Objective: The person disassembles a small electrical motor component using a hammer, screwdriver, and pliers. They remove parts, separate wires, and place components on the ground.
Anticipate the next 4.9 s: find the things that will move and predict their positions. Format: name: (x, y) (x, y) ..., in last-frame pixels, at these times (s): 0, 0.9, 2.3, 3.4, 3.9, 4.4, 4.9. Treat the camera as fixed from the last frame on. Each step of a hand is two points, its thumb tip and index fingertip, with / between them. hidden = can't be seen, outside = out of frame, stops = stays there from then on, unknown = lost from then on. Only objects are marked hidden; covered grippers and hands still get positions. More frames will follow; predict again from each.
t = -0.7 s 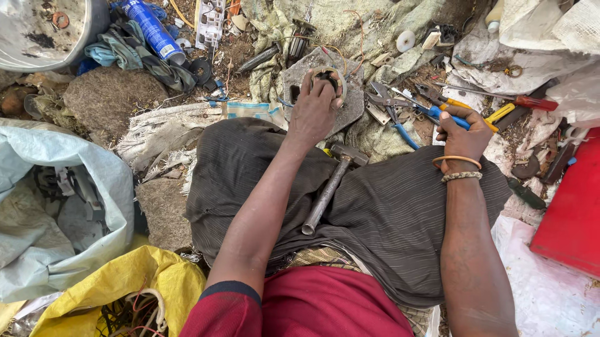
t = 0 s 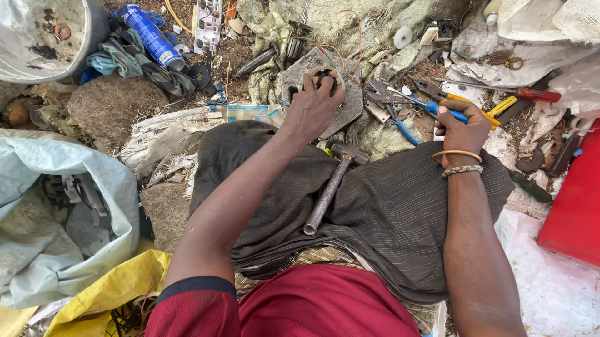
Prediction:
left hand: (328, 99)/(330, 88) (341, 94)/(333, 92) (338, 94)/(341, 85) (349, 93)/(343, 91) (355, 93)/(342, 95) (353, 91)/(341, 94) (348, 95)/(342, 90)

